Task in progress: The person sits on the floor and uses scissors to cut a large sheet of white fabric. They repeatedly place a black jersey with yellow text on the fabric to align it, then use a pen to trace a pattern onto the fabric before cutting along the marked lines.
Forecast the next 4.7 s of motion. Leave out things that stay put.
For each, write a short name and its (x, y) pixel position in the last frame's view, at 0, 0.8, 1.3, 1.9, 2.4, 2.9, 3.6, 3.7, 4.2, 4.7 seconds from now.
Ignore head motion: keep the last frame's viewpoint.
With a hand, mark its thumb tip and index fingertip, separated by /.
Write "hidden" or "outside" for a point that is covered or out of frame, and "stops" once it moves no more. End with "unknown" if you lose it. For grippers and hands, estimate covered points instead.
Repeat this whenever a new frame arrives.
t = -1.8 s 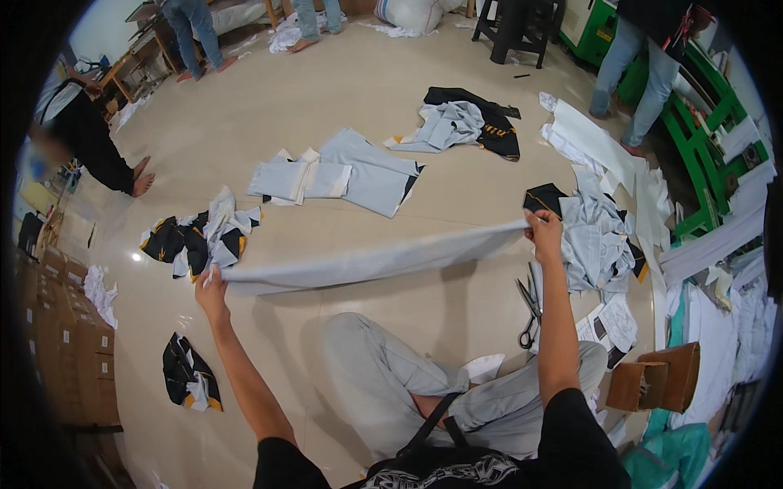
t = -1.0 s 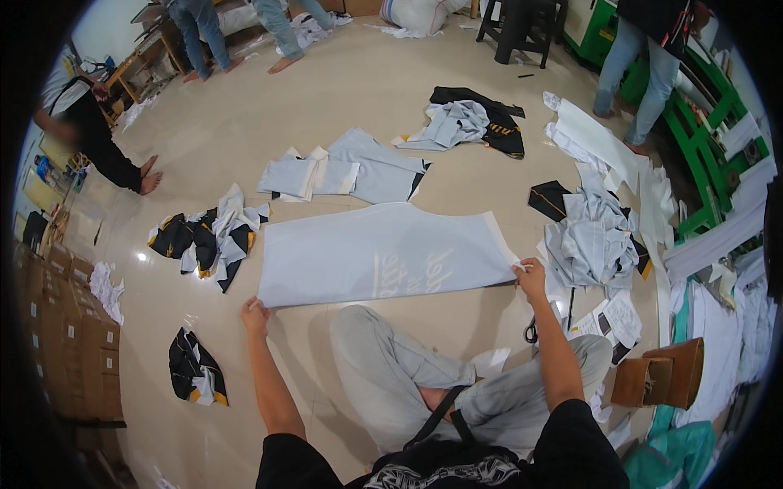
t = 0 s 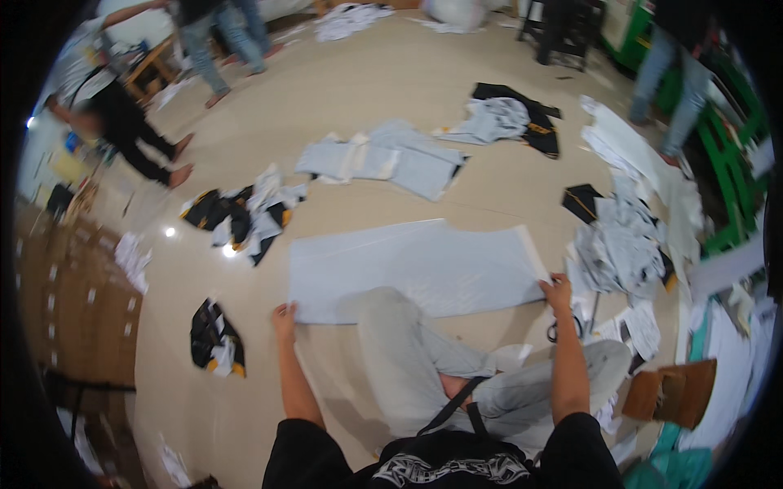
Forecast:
light gray printed fabric panel: (416, 269) (406, 280) (413, 285) (405, 277) (396, 264) (396, 264) (403, 267) stops
left hand: (284, 315)/(276, 315) (293, 266)/(281, 268) (289, 257)/(283, 258) (301, 261)/(290, 253) (350, 329)/(349, 314) (345, 325)/(347, 316) (342, 328)/(344, 319) (340, 328)/(342, 319) stops
right hand: (529, 287)/(540, 278) (509, 251)/(518, 242) (517, 244)/(522, 243) (494, 284)/(496, 268) (470, 316)/(470, 304) (472, 313)/(470, 310) (471, 317)/(473, 313) (470, 316)/(473, 313) (471, 314)/(474, 312) (476, 313)/(478, 312)

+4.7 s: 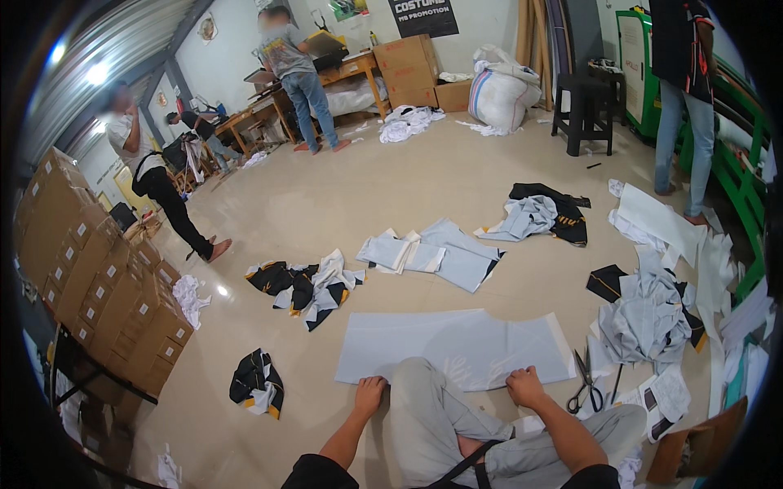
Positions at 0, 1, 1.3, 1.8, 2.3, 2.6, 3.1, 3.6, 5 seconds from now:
light gray printed fabric panel: (453, 346) (455, 354) (465, 359) (462, 362) (466, 363) (460, 360) (450, 363) (450, 361) (438, 356)
left hand: (381, 388)/(386, 381) (379, 383)/(361, 368) (355, 351)/(340, 346) (350, 322)/(345, 324) (351, 324)/(344, 322) (348, 324)/(342, 320) (350, 317)/(344, 315) (357, 321)/(351, 314) (345, 315)/(343, 315)
right hand: (511, 387)/(513, 386) (545, 377)/(554, 362) (560, 343)/(569, 336) (559, 328)/(565, 327) (559, 328)/(567, 320) (560, 321)/(567, 312) (483, 330)/(490, 323) (488, 321)/(494, 317) (502, 326)/(505, 325)

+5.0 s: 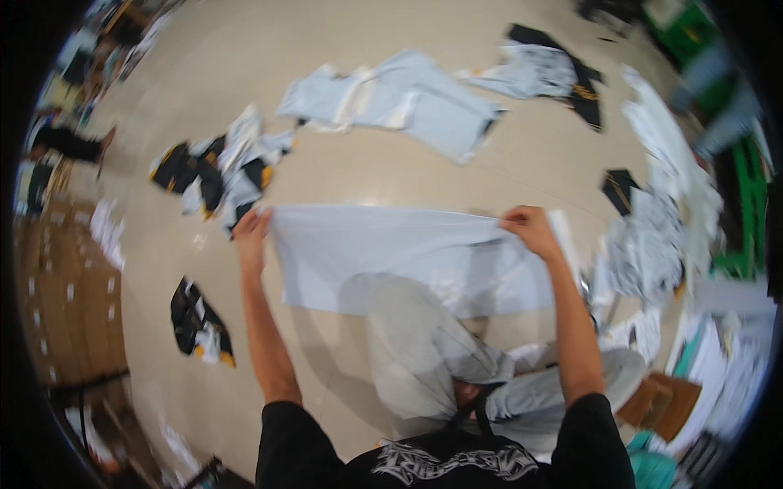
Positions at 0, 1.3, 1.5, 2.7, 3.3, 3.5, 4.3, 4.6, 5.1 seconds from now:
light gray printed fabric panel: (410, 254) (504, 311) (507, 299) (496, 246) (421, 234) (401, 234) (391, 236) (400, 235) (418, 238)
left hand: (270, 212)/(268, 212) (38, 306)/(44, 282) unknown
right hand: (503, 225)/(506, 223) (720, 283)/(717, 275) (719, 276)/(716, 272) (662, 258)/(659, 260) (464, 186)/(466, 179) (497, 220)/(501, 210) (538, 231)/(544, 215) (551, 232)/(557, 216) (554, 219)/(564, 209)

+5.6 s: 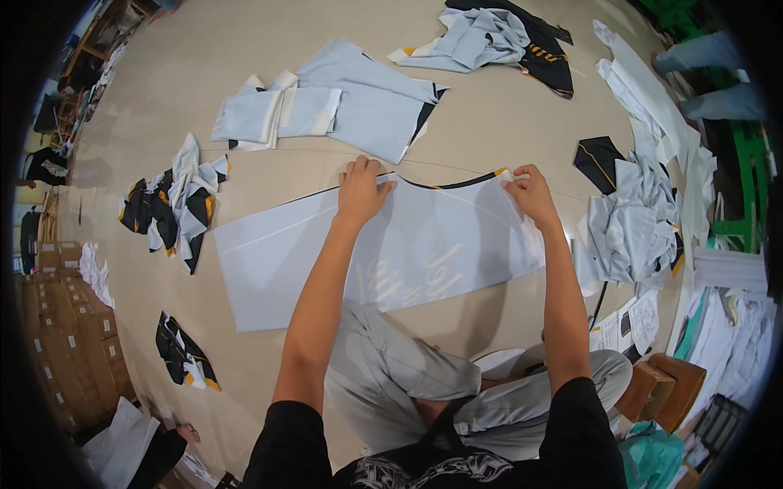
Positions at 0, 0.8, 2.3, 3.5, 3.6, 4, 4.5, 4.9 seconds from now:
light gray printed fabric panel: (382, 247) (404, 233) (404, 242) (417, 239) (421, 237) (412, 247) stops
left hand: (390, 186)/(378, 171) (393, 173)/(384, 168) (469, 278)/(469, 228) (414, 173)/(408, 173) (415, 174)/(409, 171) (458, 227)/(446, 192) (461, 235)/(444, 189) (450, 226)/(422, 177)
right hand: (507, 183)/(516, 175) (507, 169)/(514, 163) (512, 204)/(516, 196) (516, 177)/(528, 191) (520, 175)/(529, 182) (525, 209)/(529, 191) (539, 235)/(547, 217) (542, 246)/(554, 228)

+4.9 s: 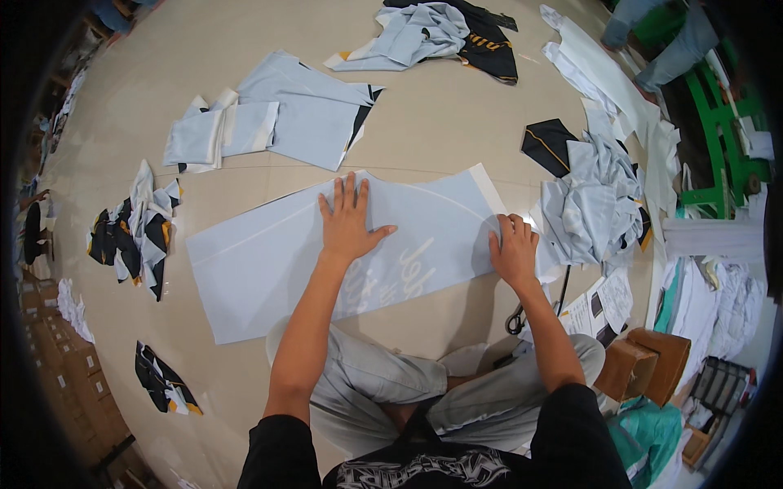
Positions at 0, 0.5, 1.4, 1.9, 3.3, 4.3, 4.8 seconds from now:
light gray printed fabric panel: (357, 263) (357, 263) (291, 260) (289, 254) (296, 245) (335, 257) (335, 257)
black-handled scissors: (516, 318) (516, 318) (516, 318) (516, 318) (516, 318) (516, 318) (534, 299)
left hand: (394, 228)/(362, 182) (369, 223)/(338, 180) (197, 232)/(194, 236) (205, 226)/(196, 221) (244, 209)/(237, 199) (197, 251)/(183, 237) (205, 239)/(187, 225)
right hand: (494, 237)/(504, 218) (408, 216)/(412, 193) (372, 197)/(369, 174) (357, 192)/(355, 172) (335, 190)/(331, 177) (453, 287)/(461, 272) (522, 288)/(529, 284)

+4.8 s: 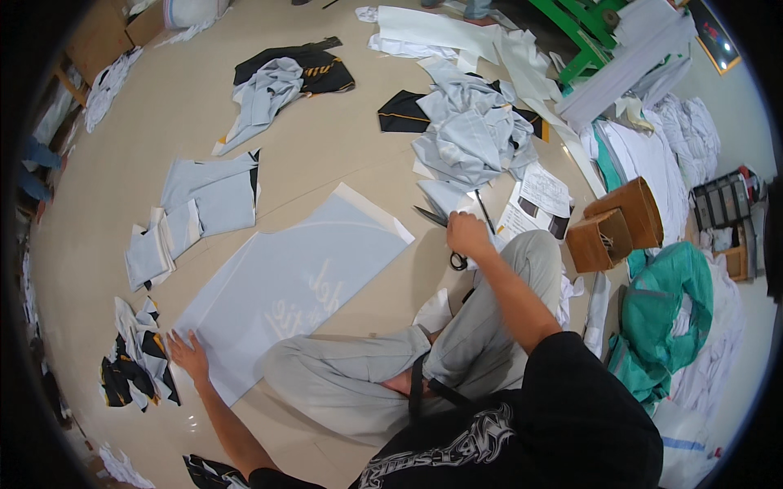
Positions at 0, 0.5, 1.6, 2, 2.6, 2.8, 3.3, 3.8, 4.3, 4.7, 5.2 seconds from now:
black-handled scissors: (450, 229) (449, 243) (505, 246) stops
black pen: (485, 211) (485, 211) (418, 235) (408, 222) (442, 179) (450, 163) (411, 198) (412, 206) (402, 214) stops
small white pattern template: (433, 312) (435, 303) (405, 259) (410, 240) (397, 234) (383, 239) (389, 233) (392, 234) stops
left hand: (190, 334)/(171, 330) (429, 311)/(414, 293) (374, 256)/(359, 253) (399, 258)/(362, 233) (393, 256)/(354, 229) (379, 260)/(348, 231) (380, 262)/(363, 228) (381, 263)/(365, 230) unknown
right hand: (446, 232)/(451, 226) (449, 246)/(452, 233) (410, 248)/(409, 252) (397, 242)/(399, 249) (424, 197)/(417, 193) (443, 183)/(443, 162) (411, 213)/(410, 198) (416, 225)/(417, 216) (402, 233)/(407, 219) (397, 242)/(406, 219) (398, 247)/(406, 220)

